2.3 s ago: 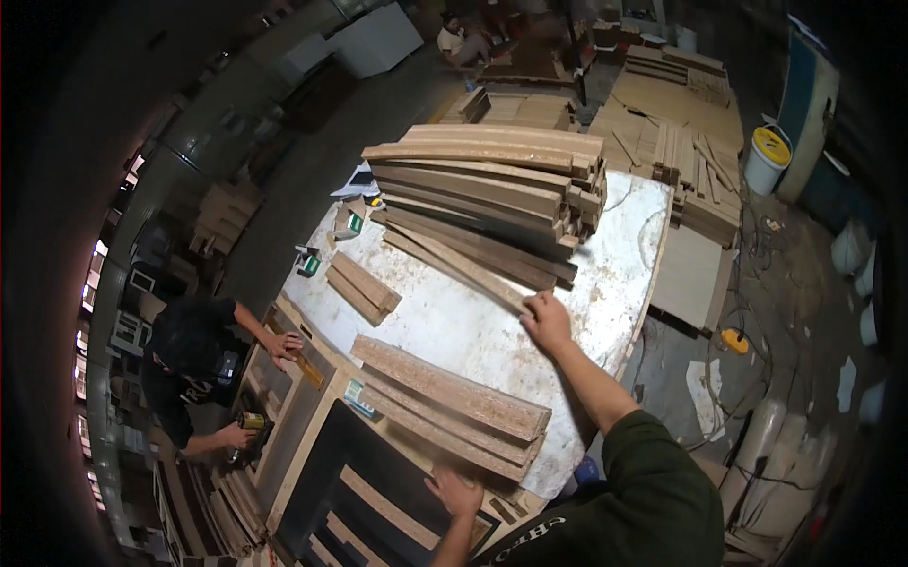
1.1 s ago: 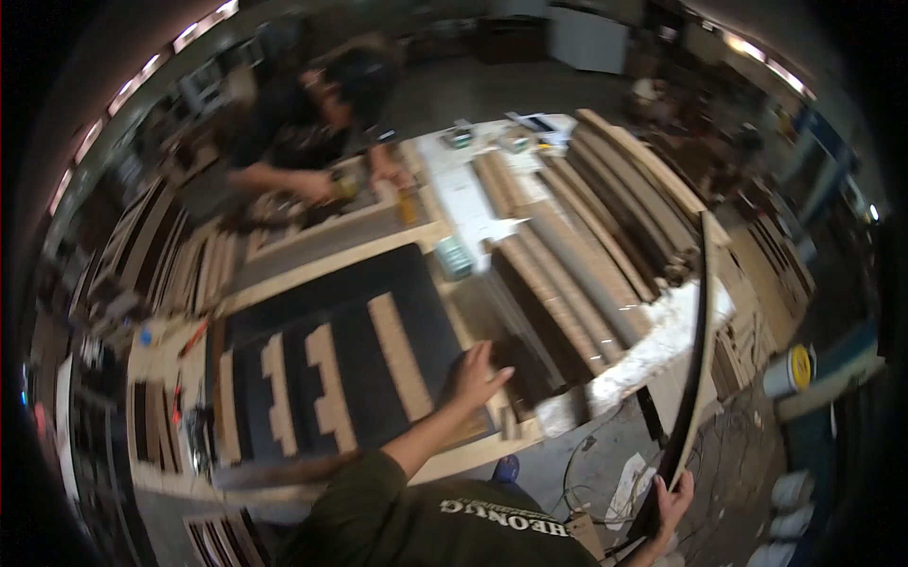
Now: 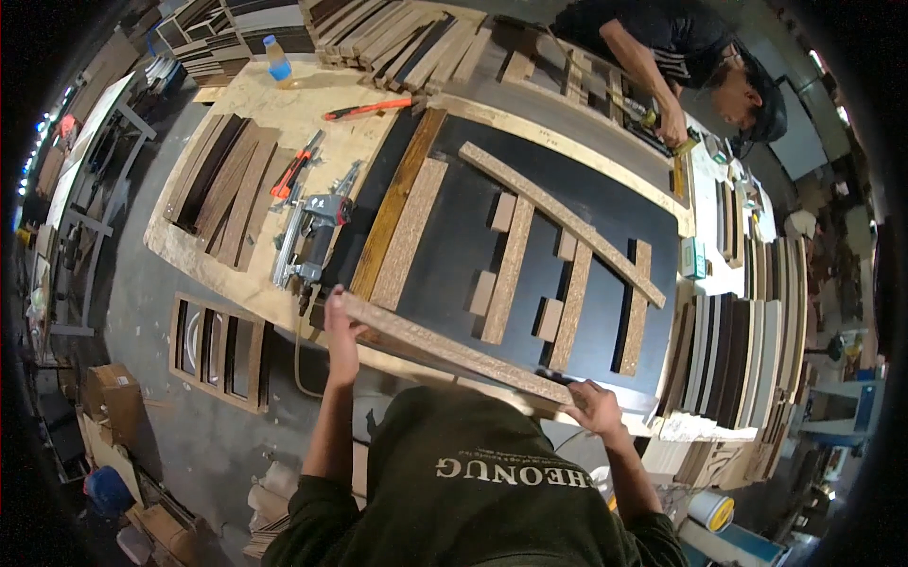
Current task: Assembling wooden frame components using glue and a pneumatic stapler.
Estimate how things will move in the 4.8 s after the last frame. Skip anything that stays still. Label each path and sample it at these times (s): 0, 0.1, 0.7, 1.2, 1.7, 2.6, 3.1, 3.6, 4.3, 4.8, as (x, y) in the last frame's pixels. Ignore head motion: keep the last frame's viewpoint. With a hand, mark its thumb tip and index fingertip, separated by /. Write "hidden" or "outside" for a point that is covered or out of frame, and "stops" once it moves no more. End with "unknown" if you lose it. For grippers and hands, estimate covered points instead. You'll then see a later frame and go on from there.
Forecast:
long narrow particleboard strip: (457, 353) (462, 356) (491, 347) (483, 345) (485, 347) (513, 362) stops
grey pneumatic stapler: (312, 230) (312, 230) (312, 230) (312, 230) (312, 230) (312, 230) (316, 224) (311, 281) (341, 304) (340, 310)
left hand: (350, 305)/(345, 290) (370, 318)/(348, 297) (390, 315)/(378, 296) (380, 294)/(380, 288) (413, 265)/(429, 230) (343, 270)/(323, 239) (325, 253)/(313, 225) (308, 294)/(313, 285) (333, 322)/(336, 297) (324, 328)/(330, 296)
right hand: (561, 409)/(574, 386) (561, 402)/(571, 385) (586, 380)/(592, 361) (584, 373)/(588, 365) (582, 373)/(587, 365) (414, 345)/(417, 298) (410, 332)/(412, 280) (400, 333)/(404, 287) stops

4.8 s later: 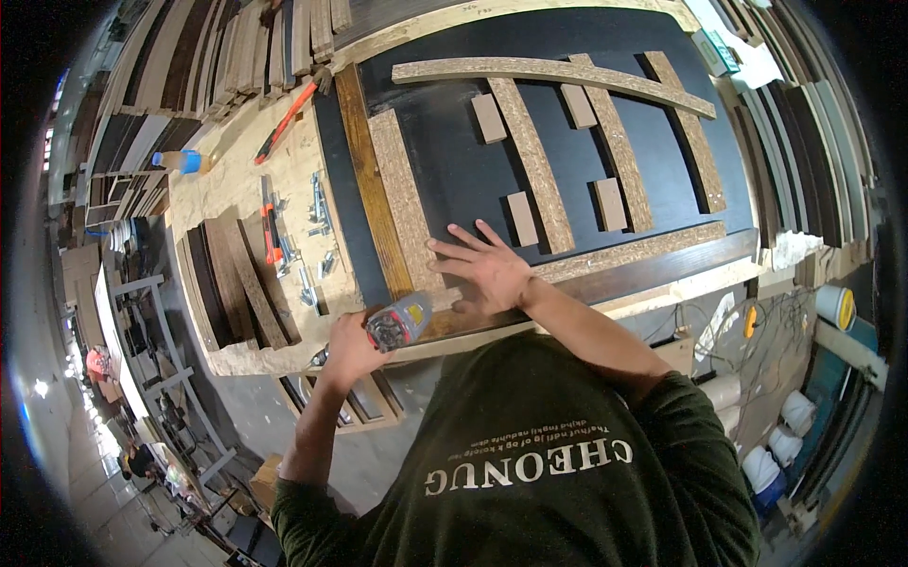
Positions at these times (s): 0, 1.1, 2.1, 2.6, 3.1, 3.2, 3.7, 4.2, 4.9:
grey pneumatic stapler: (394, 325) (363, 319) (507, 281) (506, 282) (518, 280) (524, 275) (526, 271) (588, 266) (585, 263)
left hand: (393, 348)/(379, 314) (372, 339)/(338, 316) (508, 303)/(491, 279) (507, 305)/(494, 277) (518, 301)/(504, 272) (529, 299)/(511, 271) (541, 296)/(520, 272) (591, 289)/(580, 260) (590, 290)/(578, 258)
right hand: (463, 306)/(438, 265) (526, 284)/(549, 216) (561, 279)/(543, 226) (557, 280)/(540, 226) (555, 279)/(538, 226) (558, 276)/(542, 223) (627, 271)/(626, 204) (635, 260)/(621, 212) (636, 261)/(620, 212)

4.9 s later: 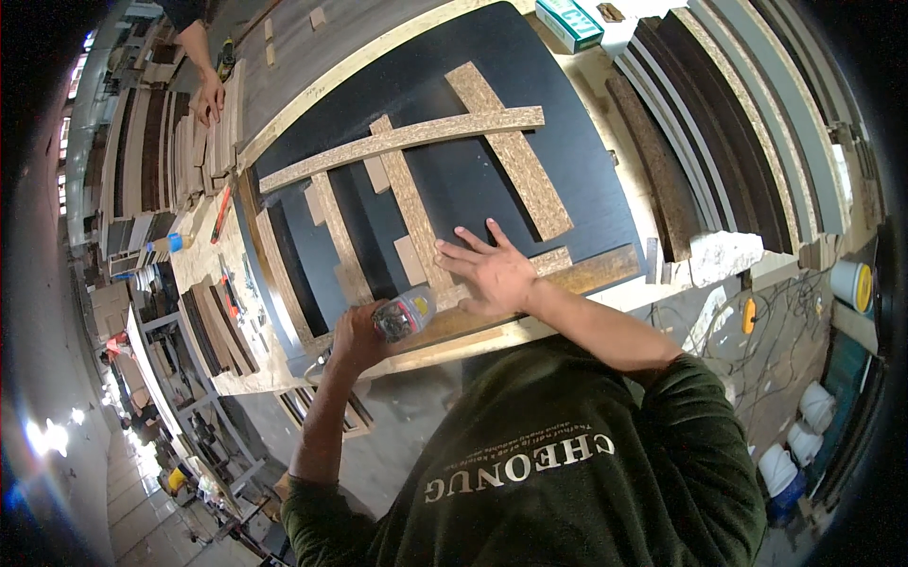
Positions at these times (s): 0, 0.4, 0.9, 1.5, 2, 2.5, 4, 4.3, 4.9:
long narrow particleboard strip: (393, 139) (393, 139) (393, 139) (350, 115) (361, 94) stops
grey pneumatic stapler: (402, 315) (408, 314) (418, 313) (416, 360) (406, 353) (374, 257) (383, 251) (383, 251) (383, 243)
left hand: (405, 338)/(393, 311) (413, 336)/(402, 308) (421, 336)/(408, 306) (418, 383)/(399, 353) (408, 377)/(382, 344) (462, 235)/(425, 205) (512, 213)/(478, 191) (549, 209)/(493, 188) (400, 258)/(362, 232)
right hand: (466, 304)/(444, 258) (467, 303)/(443, 259) (470, 305)/(448, 255) (461, 47)/(442, 30) (512, 195)/(515, 148) (557, 258)/(558, 243) (565, 262)/(567, 242) (564, 262)/(566, 247) (564, 280)/(543, 217)

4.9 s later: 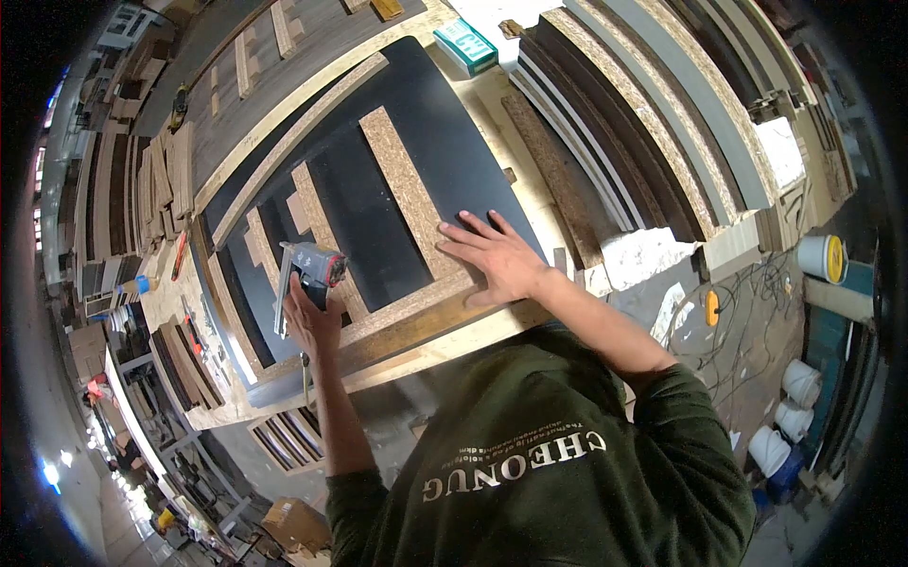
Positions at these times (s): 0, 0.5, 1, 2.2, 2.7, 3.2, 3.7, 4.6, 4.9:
long narrow particleboard strip: (289, 139) (289, 139) (289, 139) (289, 139) (289, 139) (289, 139) (294, 152) (293, 180) (299, 188)
grey pneumatic stapler: (308, 281) (329, 291) (391, 298) (406, 295) (412, 299) (321, 367) (288, 440) (203, 365) (182, 288)
left hand: (326, 292)/(290, 271) (335, 311)/(324, 302) (400, 321)/(383, 303) (406, 317)/(399, 300) (414, 320)/(404, 301) (332, 365)/(325, 352) (297, 433)/(292, 433) (208, 380)/(194, 373) (189, 305)/(186, 297)
right hand: (474, 299)/(445, 242) (470, 290)/(445, 245) (467, 293)/(442, 249) (466, 291)/(443, 248) (464, 294)/(441, 251) (453, 291)/(435, 245) (276, 190)/(264, 164) (237, 252)/(234, 228) (240, 250)/(234, 229)

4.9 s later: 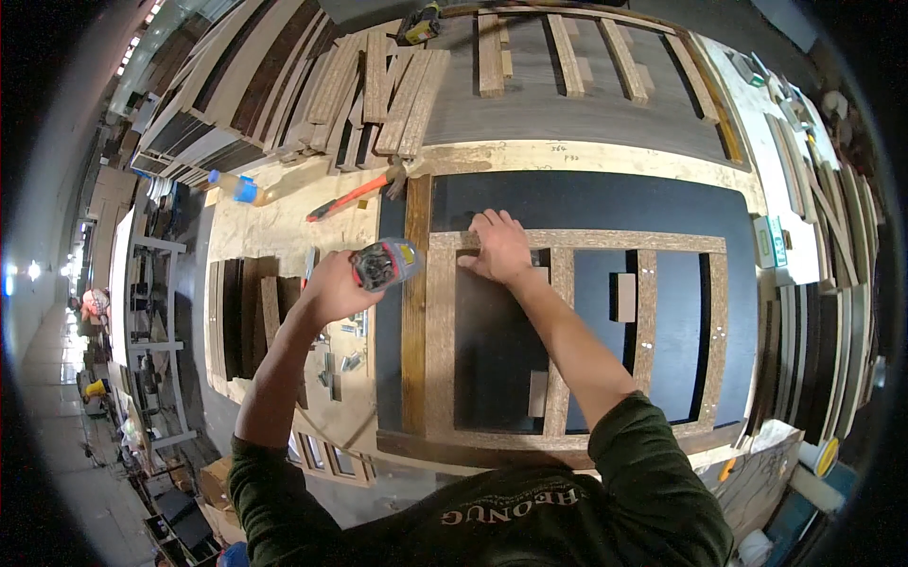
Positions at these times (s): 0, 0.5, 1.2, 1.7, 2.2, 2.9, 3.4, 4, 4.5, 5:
grey pneumatic stapler: (383, 264) (381, 255) (398, 247) (401, 250) (407, 247) (390, 248) (436, 251) (519, 228) (529, 230) (521, 224)
left hand: (380, 293)/(370, 274) (379, 278)/(368, 264) (392, 269)/(384, 260) (395, 268)/(386, 256) (406, 268)/(399, 257) (397, 273)/(392, 245) (425, 281)/(421, 244) (510, 252)/(513, 237) (525, 253)/(526, 237) (511, 248)/(504, 231)
right hand: (470, 257)/(478, 228) (470, 260)/(476, 235) (460, 266)/(478, 232) (459, 267)/(477, 234) (459, 274)/(476, 231) (455, 274)/(468, 230) (569, 261)/(573, 229) stops

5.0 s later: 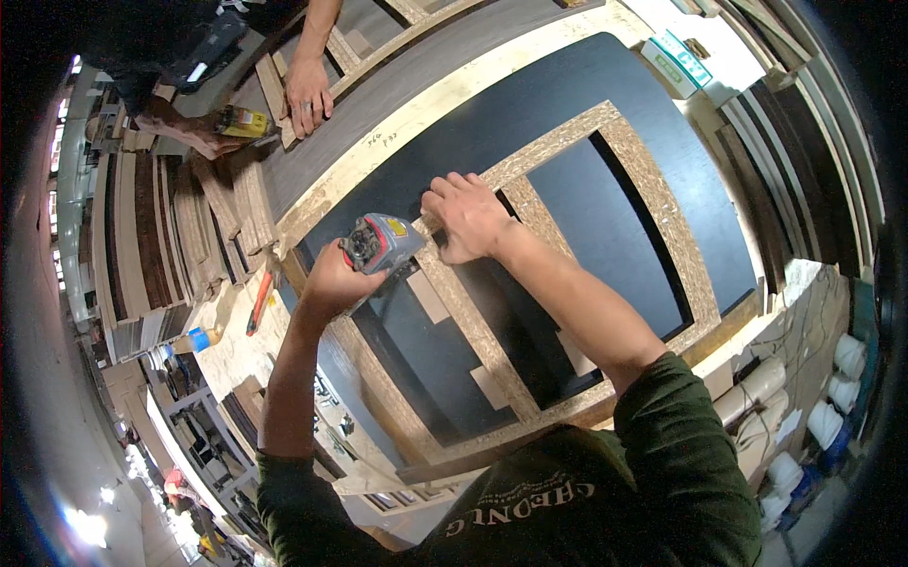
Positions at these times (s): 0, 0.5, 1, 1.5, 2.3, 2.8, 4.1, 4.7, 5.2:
grey pneumatic stapler: (380, 242) (400, 400) (473, 448) (441, 405) (453, 200) (454, 205) (548, 412) (574, 417) (559, 407)
left hand: (383, 272)/(371, 259) (407, 424)/(378, 397) (494, 463)/(466, 457) (458, 429)/(417, 409) (466, 229)/(451, 213) (468, 235)/(446, 210) (554, 419)/(543, 415) (585, 434)/(564, 421) (576, 414)/(562, 411)
right hand: (451, 242)/(437, 208) (458, 212)/(440, 184) (542, 218)/(528, 195) (530, 190)/(507, 152) (532, 190)/(517, 159) (528, 192)/(517, 160) (618, 140)/(608, 120) (605, 145)/(598, 127) (604, 148)/(597, 129)

